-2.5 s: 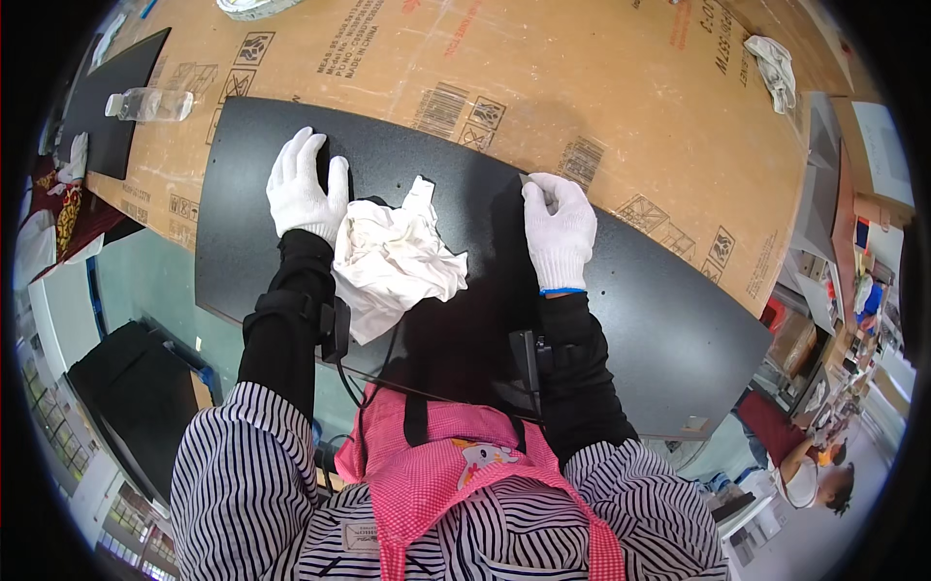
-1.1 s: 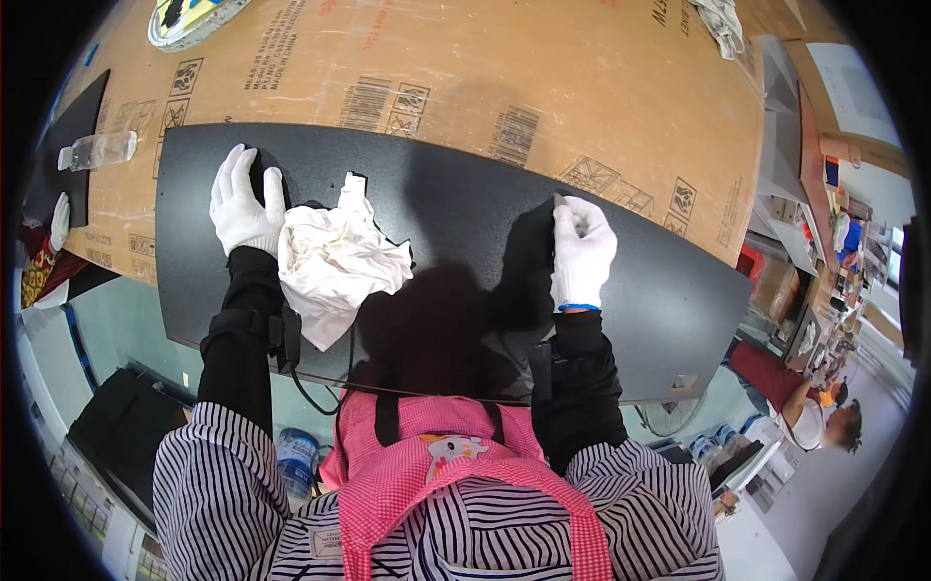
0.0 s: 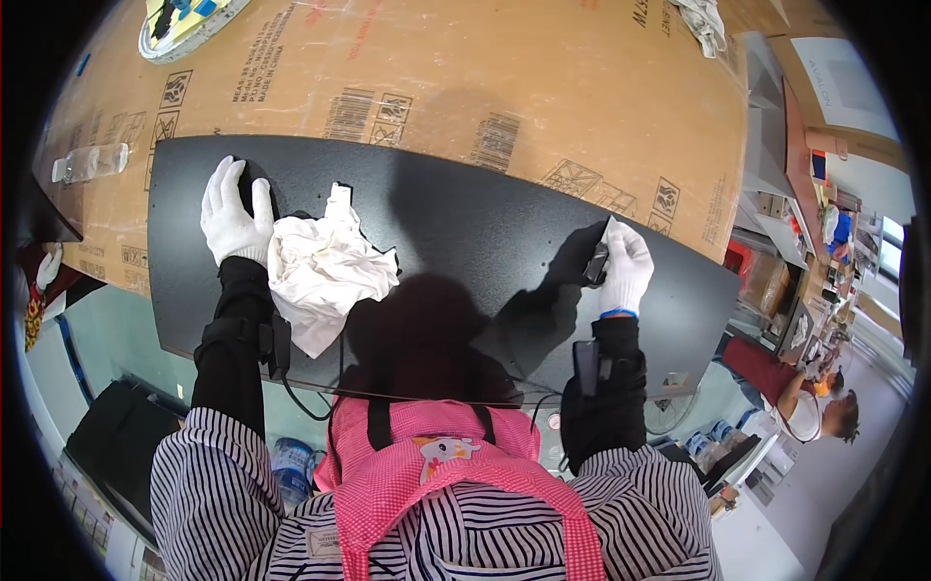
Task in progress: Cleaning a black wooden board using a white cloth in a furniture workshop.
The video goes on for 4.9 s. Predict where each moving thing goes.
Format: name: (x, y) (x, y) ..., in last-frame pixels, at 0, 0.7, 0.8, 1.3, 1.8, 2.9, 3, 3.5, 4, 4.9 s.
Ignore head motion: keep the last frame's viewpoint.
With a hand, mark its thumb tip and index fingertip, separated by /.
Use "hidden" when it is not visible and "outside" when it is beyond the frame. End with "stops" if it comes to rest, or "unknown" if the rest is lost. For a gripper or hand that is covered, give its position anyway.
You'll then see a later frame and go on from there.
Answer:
white cleaning cloth: (329, 269) (329, 269) (329, 269) (329, 269) (329, 269) (504, 321) (538, 393) (206, 213) (203, 221) (411, 185)
small thin scraper blade: (607, 225) (517, 259) (502, 264) (425, 294) (455, 335) (595, 310) (635, 315) (603, 322) (571, 315) (573, 364)
right hand: (616, 224)/(611, 224) (407, 327)/(412, 328) (400, 374)/(401, 373) (434, 302)/(434, 296) (452, 293)/(437, 289) (594, 308)/(583, 332) (637, 316)/(627, 332) (606, 321)/(596, 337) (577, 316)/(564, 329) (578, 367)/(565, 375)

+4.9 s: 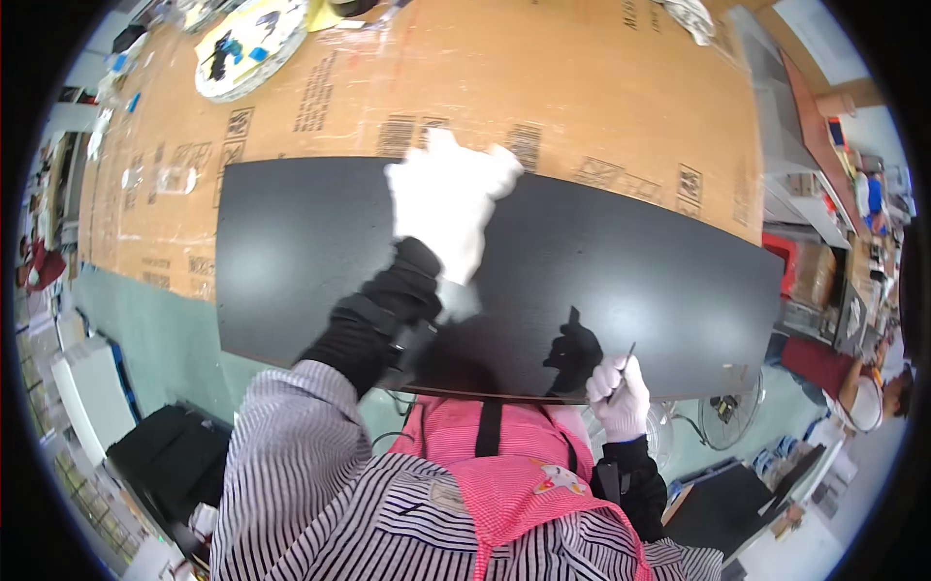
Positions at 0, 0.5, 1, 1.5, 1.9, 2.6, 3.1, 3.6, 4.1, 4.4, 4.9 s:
white cleaning cloth: (463, 189) (648, 353) (696, 236) (705, 353) (518, 287) (511, 289) (514, 284) (507, 288) (527, 291) (507, 287) (511, 282)
small thin scraper blade: (628, 356) (689, 348) (730, 342) hidden hidden hidden hidden hidden hidden hidden hidden
left hand: (489, 190)/(463, 161) (649, 363)/(661, 340) (704, 227)/(702, 221) (673, 361)/(684, 329) (517, 299)/(498, 260) (523, 296)/(494, 255) (528, 311)/(490, 254) (529, 314)/(487, 255) (539, 315)/(500, 253) (530, 316)/(491, 257) (527, 313)/(486, 254)
right hand: (633, 358)/(621, 368) (674, 351)/(655, 363) (735, 345)/(726, 354) (711, 313)/(705, 330) (660, 305)/(661, 328) (669, 300)/(659, 311) (667, 303)/(655, 309) (673, 308)/(653, 314) (679, 302)/(667, 318) (670, 300)/(654, 312) (668, 308)/(649, 309)

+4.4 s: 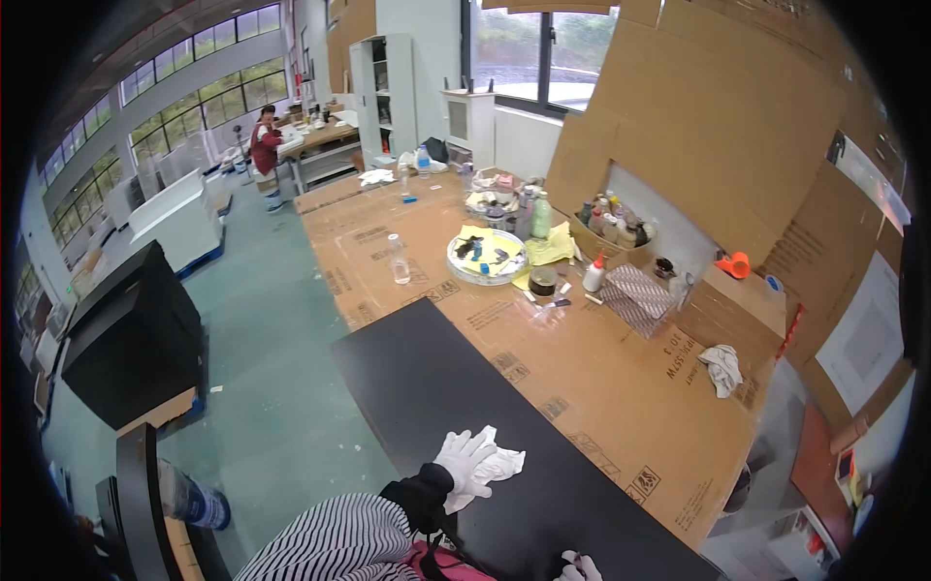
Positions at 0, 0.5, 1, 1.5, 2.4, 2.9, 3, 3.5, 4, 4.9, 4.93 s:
left hand: (488, 496)/(496, 449) (488, 496)/(495, 449) (490, 495)/(496, 449) (491, 494)/(496, 449) (492, 491)/(497, 450) (495, 482)/(497, 449) (496, 481)/(498, 448) (499, 485)/(499, 449) (491, 466)/(501, 461) (492, 476)/(494, 450) (497, 476)/(498, 452)
right hand: (588, 555)/(570, 556) (582, 556)/(567, 550) (589, 551)/(574, 548) (561, 535)/(561, 523) (578, 546)/(570, 546) (578, 548)/(570, 547) (577, 547)/(570, 546) (578, 547)/(572, 548) (572, 547)/(574, 547) (579, 542)/(570, 545) (581, 546)/(572, 549)

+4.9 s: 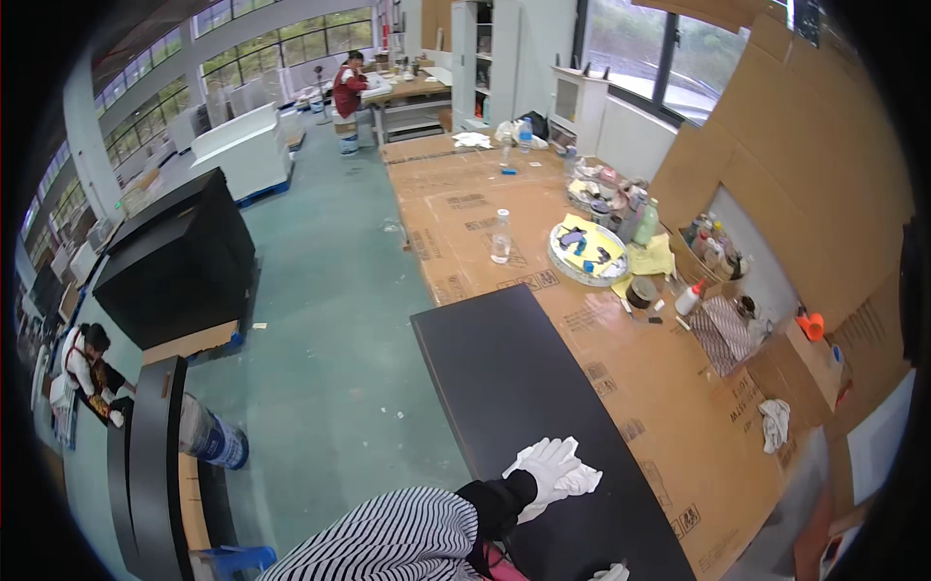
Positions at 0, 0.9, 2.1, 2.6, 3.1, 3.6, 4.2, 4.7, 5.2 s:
white cleaning cloth: (566, 476) (574, 475) outside (605, 516) (567, 478) (570, 476) (667, 571) outside (540, 468)
left hand: (566, 485)/(573, 461) (578, 486)/(585, 450) outside (619, 525)/(615, 511) (567, 490)/(571, 459) (570, 494)/(572, 462) outside/(684, 556) outside (542, 486)/(550, 458)
right hand: (621, 564)/(611, 565) outside outside outside outside outside outside outside (600, 574)/outside

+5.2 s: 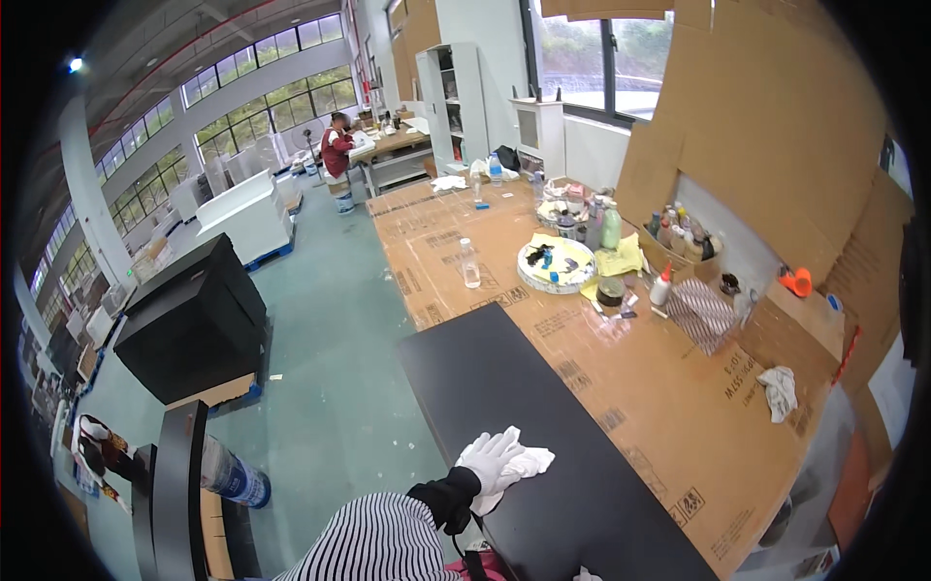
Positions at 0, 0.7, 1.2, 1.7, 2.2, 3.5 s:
white cleaning cloth: (518, 463) (527, 460) (546, 456) (552, 564) outside (276, 376)
left hand: (521, 481)/(527, 454) (524, 474)/(533, 445) (544, 462)/(544, 441) (542, 574)/(576, 568) outside (276, 359)/(275, 360)
right hand: (591, 570)/(578, 580) (604, 550)/(592, 562) (605, 552)/(593, 562) (590, 563)/(572, 561) outside (352, 279)/(351, 285)

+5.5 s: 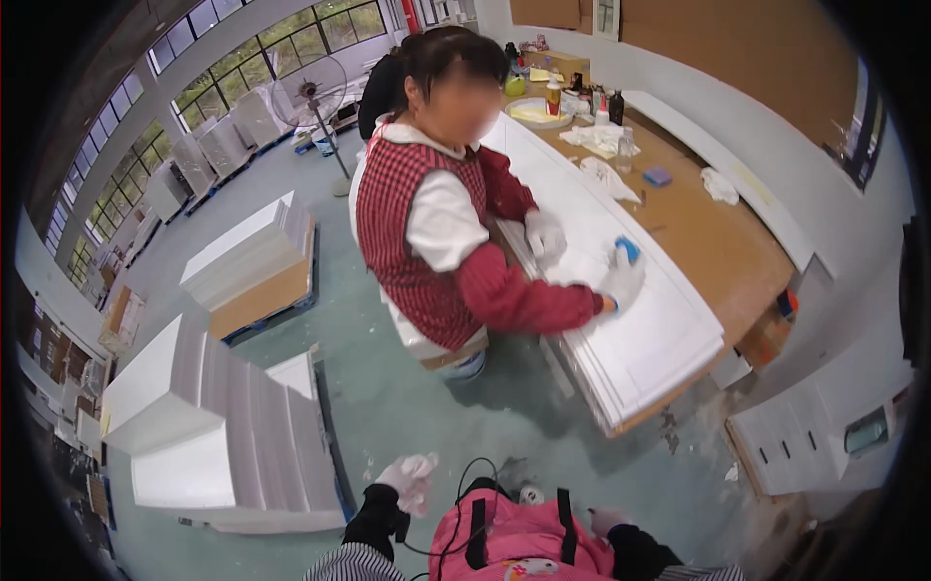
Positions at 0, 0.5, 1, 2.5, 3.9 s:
white cleaning cloth: (416, 487) (504, 450) hidden (524, 463) (473, 386)
left hand: (398, 485)/(399, 475) (506, 444)/(532, 440) (596, 325)/(606, 324) (614, 268)/(614, 266) (618, 268)/(618, 272)
right hand: (573, 519)/(578, 516) (635, 299)/(641, 294) (625, 263)/(631, 258) (529, 493)/(533, 501) (506, 522)/(510, 529)

